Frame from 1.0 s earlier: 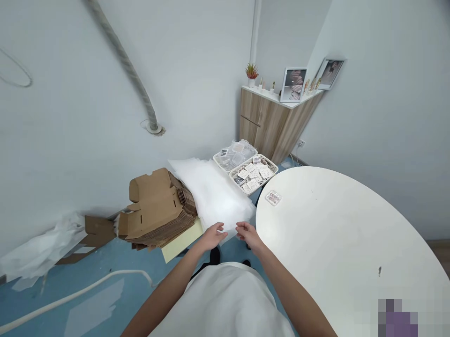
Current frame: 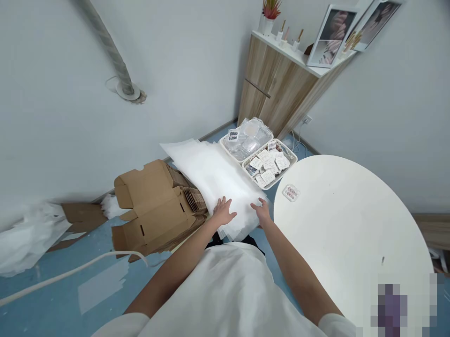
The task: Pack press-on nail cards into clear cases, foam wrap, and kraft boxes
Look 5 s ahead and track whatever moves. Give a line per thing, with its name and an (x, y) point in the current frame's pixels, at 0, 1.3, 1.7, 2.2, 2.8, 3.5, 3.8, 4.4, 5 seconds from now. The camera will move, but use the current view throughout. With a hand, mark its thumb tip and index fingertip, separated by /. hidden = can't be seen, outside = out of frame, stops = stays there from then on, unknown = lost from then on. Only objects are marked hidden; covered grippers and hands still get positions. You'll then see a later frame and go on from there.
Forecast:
white foam wrap sheet: (219, 183) (228, 191) (247, 214) (308, 249) (326, 248) (317, 243) stops
left hand: (236, 214)/(231, 200) (229, 209)/(224, 202) (248, 226)/(244, 211) (307, 265)/(299, 257) (316, 257)/(313, 247) (312, 271)/(316, 259) (315, 268)/(320, 256) (303, 239)/(301, 225) (288, 194)/(284, 186)
right hand: (252, 203)/(260, 199) (271, 237)/(276, 218) (269, 216)/(271, 206) (341, 267)/(343, 259) (365, 282)/(366, 276) (328, 288)/(330, 274) (335, 290)/(335, 276) (337, 276)/(337, 264) (296, 205)/(297, 196)

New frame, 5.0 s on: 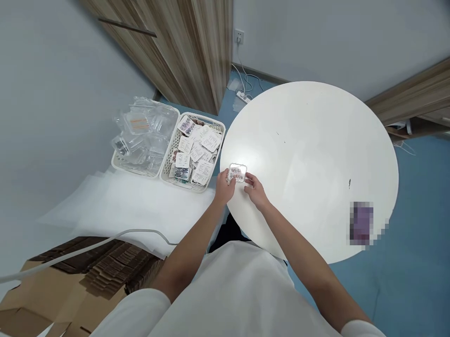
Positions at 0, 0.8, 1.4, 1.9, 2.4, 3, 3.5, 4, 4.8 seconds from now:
clear press-on nail case: (238, 172) (299, 214) (305, 219) (299, 228) (299, 228) (299, 228) (299, 228) (297, 231) hidden
white foam wrap sheet: (287, 201) (287, 201) (287, 201) (292, 194) (292, 199) (292, 194) (292, 196) (292, 195) (290, 206)
left hand: (233, 178)/(228, 169) (288, 218)/(288, 206) (292, 229)/(294, 214) (280, 240)/(283, 234) (281, 254)/(282, 236) (277, 232)/(276, 229) (286, 237)/(289, 225) (285, 241)/(289, 235) (284, 255)/(288, 248)
right hand: (246, 188)/(246, 173) (306, 234)/(305, 215) (309, 236)/(308, 219) (299, 243)/(298, 236) (298, 245)/(295, 242) (310, 246)/(305, 245) (304, 236)/(305, 238) (304, 243)/(304, 234) (292, 256)/(293, 249)

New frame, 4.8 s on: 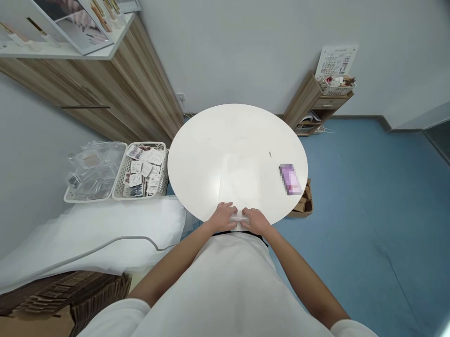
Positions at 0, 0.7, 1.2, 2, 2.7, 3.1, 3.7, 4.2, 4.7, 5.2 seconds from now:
white foam wrap sheet: (239, 189) (239, 186) (240, 189) (238, 198) (238, 194) (238, 195) (237, 202) (236, 197) stops
left hand: (235, 223)/(237, 217) (233, 201)/(233, 197) (228, 198)/(228, 194) (234, 226)/(235, 216) (226, 203)/(226, 196) (219, 204)/(221, 191) (231, 223)/(235, 213) (228, 199)/(226, 196) (231, 204)/(230, 193) (234, 217)/(238, 201)
right hand: (243, 223)/(243, 217) (243, 199)/(244, 198) (255, 199)/(253, 196) (241, 228)/(241, 218) (249, 201)/(250, 198) (254, 204)/(256, 195) (243, 223)/(241, 214) (244, 199)/(245, 197) (251, 203)/(260, 193) (250, 196)/(254, 193)

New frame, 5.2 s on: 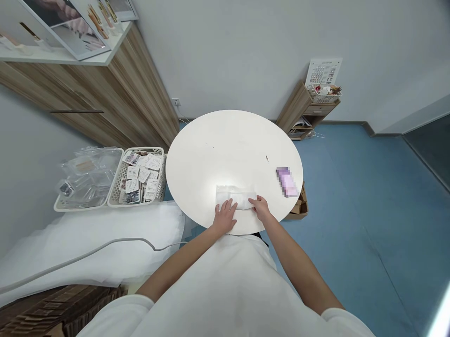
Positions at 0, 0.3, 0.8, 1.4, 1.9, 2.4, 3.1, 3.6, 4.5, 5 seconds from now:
white foam wrap sheet: (236, 198) (232, 199) (229, 198) (227, 197) (234, 195) (240, 190) (240, 191) (245, 202) (243, 196) (242, 198)
left hand: (235, 220)/(237, 205) (235, 220)/(238, 204) (235, 220)/(238, 205) (220, 202)/(210, 196) (235, 202)/(236, 202) (242, 198)/(244, 194) (242, 205)/(242, 192) (246, 208)/(246, 204) (237, 200)/(228, 199) (238, 202)/(235, 202)
right hand: (250, 199)/(253, 196) (244, 198)/(245, 197) (242, 202)/(240, 194) (238, 207)/(237, 195) (237, 206)/(236, 195) (245, 198)/(242, 189) (246, 206)/(239, 191) (249, 210)/(247, 205) (253, 199)/(253, 191) (253, 199)/(251, 198)

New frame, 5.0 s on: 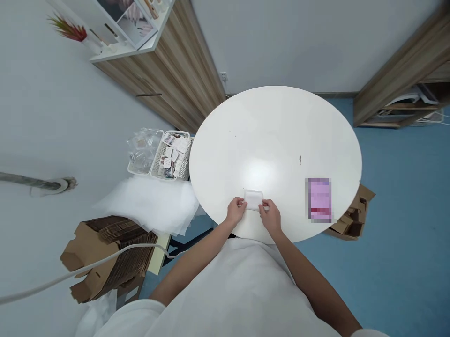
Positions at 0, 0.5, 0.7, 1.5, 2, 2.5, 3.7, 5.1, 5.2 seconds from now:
white foam wrap sheet: (253, 199) (229, 183) (211, 171) (200, 160) stops
kraft cardboard box blank: (90, 259) (90, 259) (90, 259) (90, 259) (90, 259) (90, 259) (89, 262) (73, 269) (75, 268)
left hand: (245, 203)/(244, 201) (221, 190)/(222, 185) (205, 179)/(204, 172) (194, 170)/(192, 162) (195, 196)/(197, 189) (171, 225)/(174, 217) (104, 280)/(108, 271) (95, 282)/(106, 277) (91, 285)/(103, 280)
right hand: (262, 206)/(262, 203) (233, 193)/(238, 185) (213, 179)/(219, 172) (201, 170)/(211, 161) (212, 197)/(215, 193) (207, 219)/(209, 216) (114, 238)/(113, 236) (111, 274)/(113, 275) (116, 271)/(119, 270)

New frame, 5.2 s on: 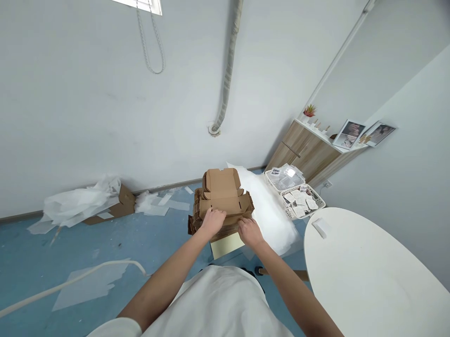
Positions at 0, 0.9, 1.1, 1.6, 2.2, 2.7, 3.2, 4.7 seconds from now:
kraft cardboard box blank: (225, 194) (236, 198) (255, 204) (365, 267) (354, 303) (361, 304) (357, 305) (346, 293)
left hand: (223, 216)/(224, 220) (238, 227)/(246, 225) (258, 232)/(266, 231) (348, 276)/(317, 247) (342, 295)/(324, 272) (332, 296)/(339, 266) (336, 298)/(349, 297) (326, 274)/(323, 263)
right hand: (241, 229)/(238, 229) (267, 209)/(264, 201) (289, 221)/(285, 210) (416, 332)/(414, 318) outside outside (397, 336)/(397, 329) (352, 330)/(368, 306)

